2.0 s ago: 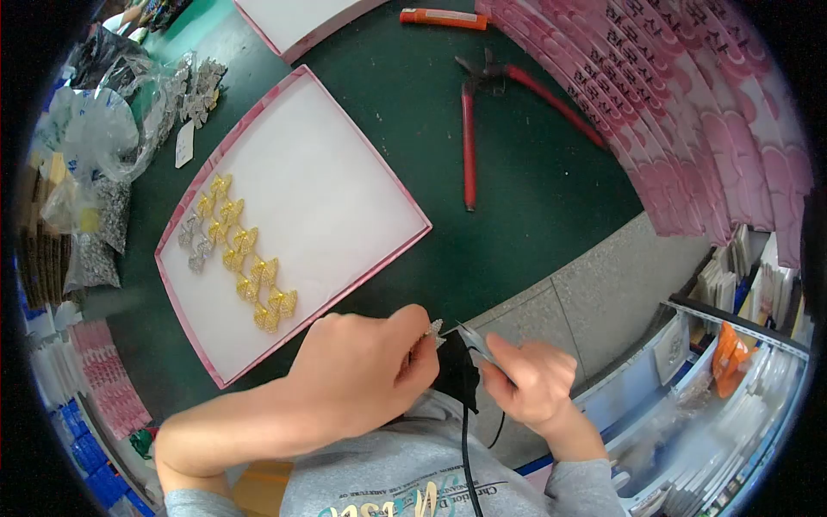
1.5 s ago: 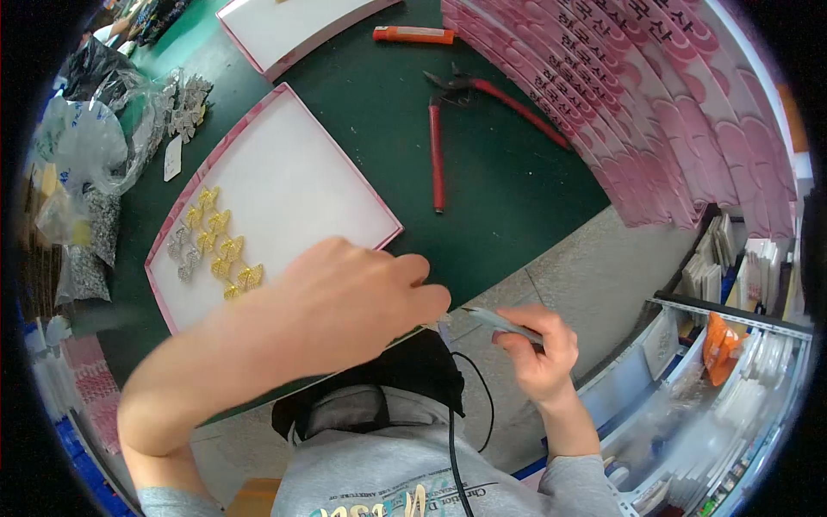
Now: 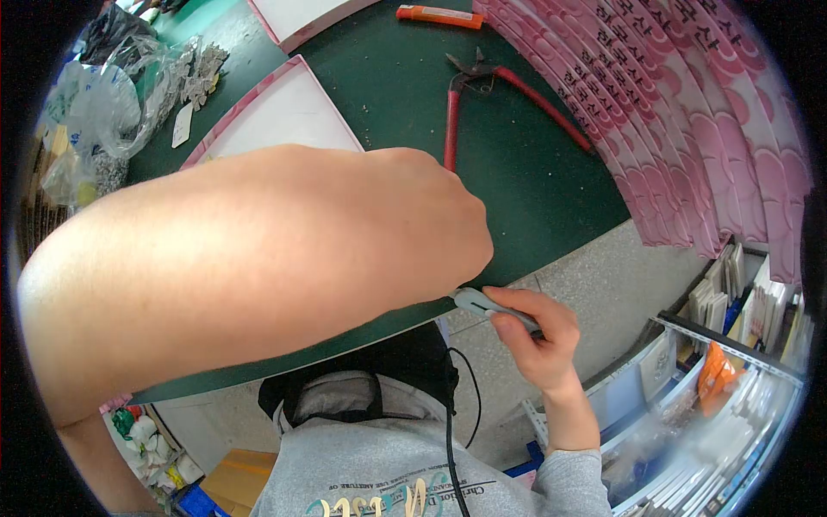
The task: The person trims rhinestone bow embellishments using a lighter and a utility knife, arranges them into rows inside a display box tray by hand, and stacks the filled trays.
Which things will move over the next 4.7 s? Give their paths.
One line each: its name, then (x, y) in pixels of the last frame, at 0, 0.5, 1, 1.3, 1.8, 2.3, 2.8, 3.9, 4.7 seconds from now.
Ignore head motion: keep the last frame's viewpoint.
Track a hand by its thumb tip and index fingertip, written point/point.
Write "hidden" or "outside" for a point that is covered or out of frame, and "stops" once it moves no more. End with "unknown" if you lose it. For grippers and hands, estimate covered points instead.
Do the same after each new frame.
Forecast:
light blue utility knife: (492, 308) (490, 306) (504, 337) (491, 324) (484, 321) (482, 321) (481, 323) (483, 325) (507, 173)
right hand: (490, 322)/(492, 295) (487, 321)/(487, 293) (489, 347)/(493, 323) (480, 336)/(490, 308) (478, 330)/(484, 303) (476, 329)/(482, 303) (476, 328)/(482, 304) (476, 330)/(485, 305) (524, 201)/(533, 159)

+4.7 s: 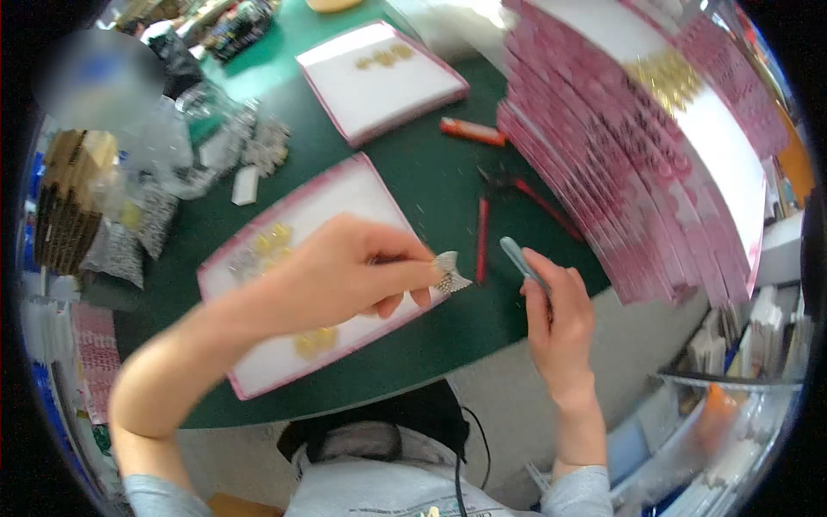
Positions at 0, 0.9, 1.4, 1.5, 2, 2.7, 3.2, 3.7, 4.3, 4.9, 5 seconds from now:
light blue utility knife: (522, 262) (464, 200) stops
silver rhinestone bow: (450, 273) (211, 280) (220, 277) (221, 278) (222, 279) (221, 282) (225, 283) (225, 282) (252, 312) hidden hidden
silver rhinestone bow: hidden hidden hidden hidden hidden hidden hidden (172, 310) (189, 293) (202, 300) (197, 301)
left hand: (436, 271)/(422, 295) (194, 301)/(212, 304) (203, 298)/(208, 268) (205, 299)/(209, 269) (208, 299)/(213, 268) (210, 299)/(216, 274) (208, 297)/(215, 274) (160, 289)/(179, 263) (184, 298)/(196, 273) (183, 288)/(215, 279) (182, 288)/(214, 279)
right hand: (533, 281)/(539, 254) (202, 269)/(205, 266) (212, 262)/(215, 264) (212, 264)/(215, 264) (212, 264)/(216, 264) (215, 259)/(214, 270) (212, 267)/(209, 259) (228, 291)/(209, 271) (258, 322)/(239, 307) (213, 304)/(184, 284) (215, 303)/(190, 289)

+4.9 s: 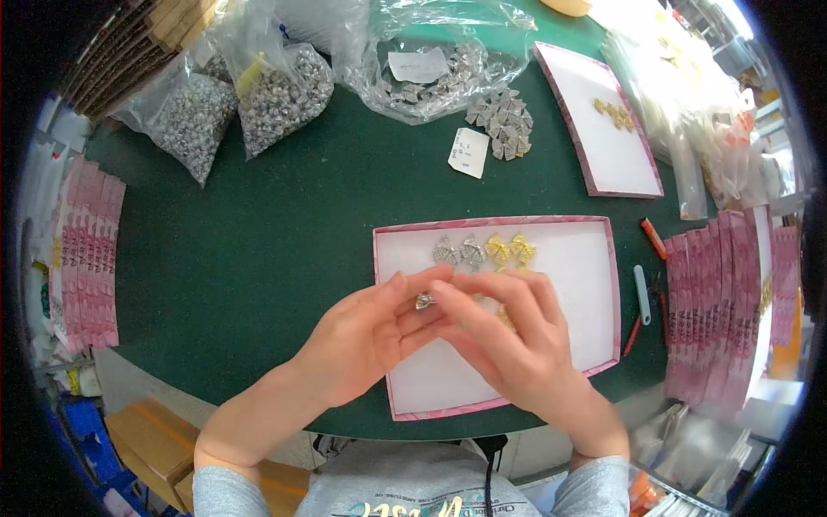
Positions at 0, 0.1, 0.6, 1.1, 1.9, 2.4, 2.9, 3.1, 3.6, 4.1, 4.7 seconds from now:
silver rhinestone bow: (424, 301) (431, 307) (481, 302) (474, 297) (472, 300) (470, 293) (470, 290) (468, 290) (468, 294) (479, 304) (477, 301)
left hand: (397, 272)/(446, 274) (412, 279)/(453, 277) (463, 323)/(476, 271) (459, 321)/(471, 270) (456, 321)/(469, 274) (454, 312)/(465, 269) (450, 310)/(459, 265) (450, 308)/(459, 264) (451, 309)/(460, 265) (457, 321)/(468, 273) (460, 320)/(472, 270)
right hand: (471, 325)/(455, 291) (466, 321)/(452, 298) (508, 297)/(495, 288) (498, 292)/(488, 288) (499, 293)/(486, 288) (515, 283)/(495, 265) (497, 313)/(497, 270) (489, 318)/(495, 272) (488, 314)/(491, 280) (493, 334)/(500, 298) (490, 325)/(508, 297)

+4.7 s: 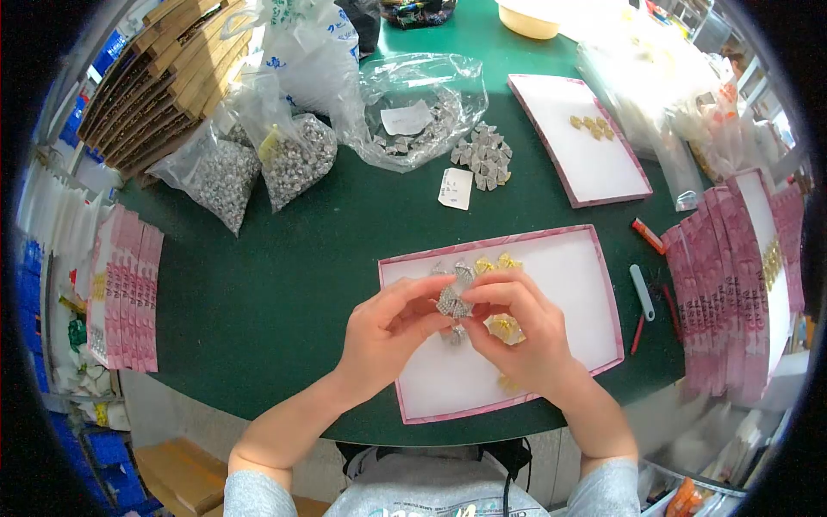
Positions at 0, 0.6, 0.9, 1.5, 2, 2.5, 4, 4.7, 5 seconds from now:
silver rhinestone bow: (454, 304) (496, 217) hidden hidden hidden hidden hidden hidden hidden
handful of silver bows: hidden hidden hidden hidden hidden hidden (351, 229) (373, 209) (368, 248)
left hand: (444, 322)/(449, 280) (402, 299)/(401, 249) (389, 289)/(379, 254) (386, 292)/(378, 261) (393, 289)/(384, 262) (389, 288)/(383, 262) (345, 207)/(366, 198) (349, 182)/(386, 181) (366, 216)/(393, 218)
right hand: (468, 324)/(474, 296) (508, 238)/(511, 217) (502, 162)/(508, 146) (388, 160)/(382, 135) (365, 150)/(358, 119) (366, 145)/(355, 127) (396, 165)/(397, 133) (393, 145)/(390, 131) (383, 266)/(370, 243)

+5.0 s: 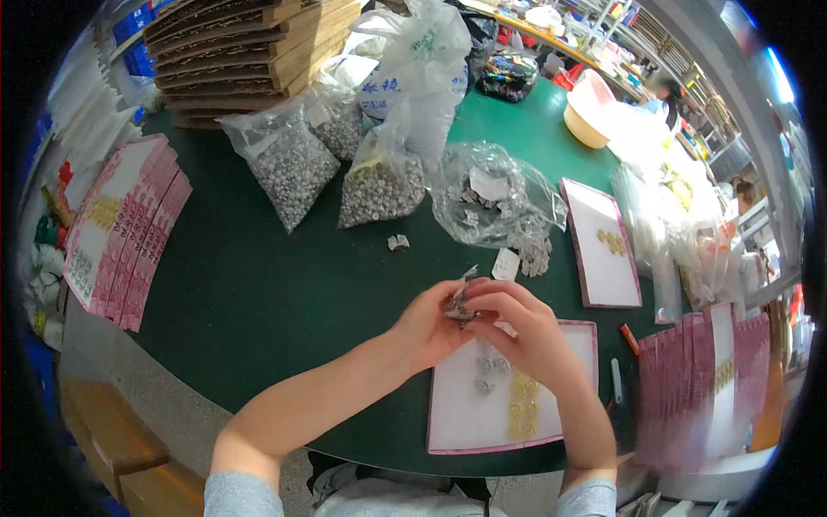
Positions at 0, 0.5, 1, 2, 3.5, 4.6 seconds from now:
handful of silver bows: (460, 305) (481, 375) (468, 371) (467, 354) (467, 353) (464, 347)
silver rhinestone bow: hidden hidden (543, 348) (505, 356) (507, 349) (502, 348)
left hand: (456, 275)/(480, 285) (484, 338)/(510, 348) (481, 337)/(499, 346) (491, 348)/(495, 346) (488, 350)/(496, 337) (490, 354)/(494, 336)
right hand: (479, 325)/(477, 306) (507, 365)/(503, 348) (543, 359)/(550, 346) (522, 356)/(512, 344) (524, 352)/(516, 342) (530, 348)/(533, 335)

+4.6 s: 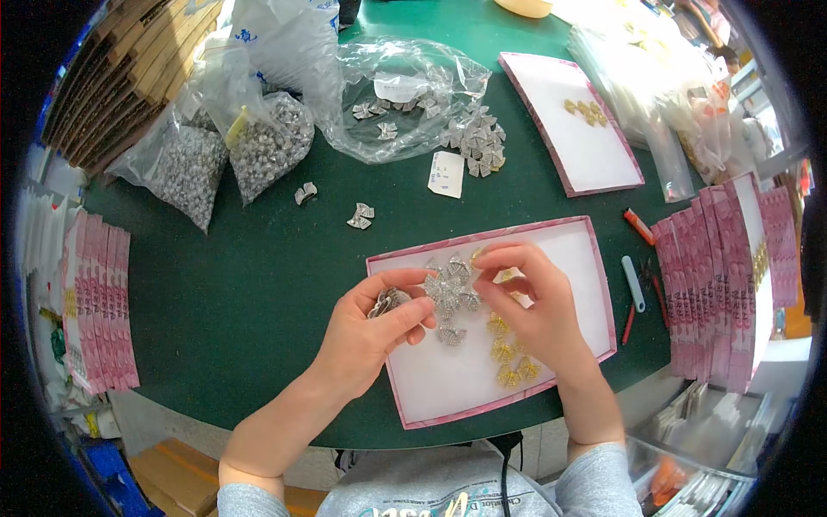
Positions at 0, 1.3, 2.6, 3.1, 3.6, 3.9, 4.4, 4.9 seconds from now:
handful of silver bows: (388, 304) hidden (380, 308) (419, 323) (403, 337) (409, 323) (412, 319) (421, 322)
silver rhinestone bow: (442, 292) (476, 329) (473, 325) hidden hidden hidden hidden hidden
left hand: (425, 306)/(429, 277) (451, 351)/(474, 326) (378, 267)/(409, 272) (415, 275)/(452, 277) (420, 294)/(439, 283) (443, 315)/(455, 292) (443, 321)/(456, 294) (453, 330)/(463, 291)
right hand: (484, 283)/(483, 263) (504, 351)/(498, 329) (499, 346)/(491, 327) (471, 337)/(458, 314) (484, 313)/(477, 311) (497, 303)/(487, 301) stops

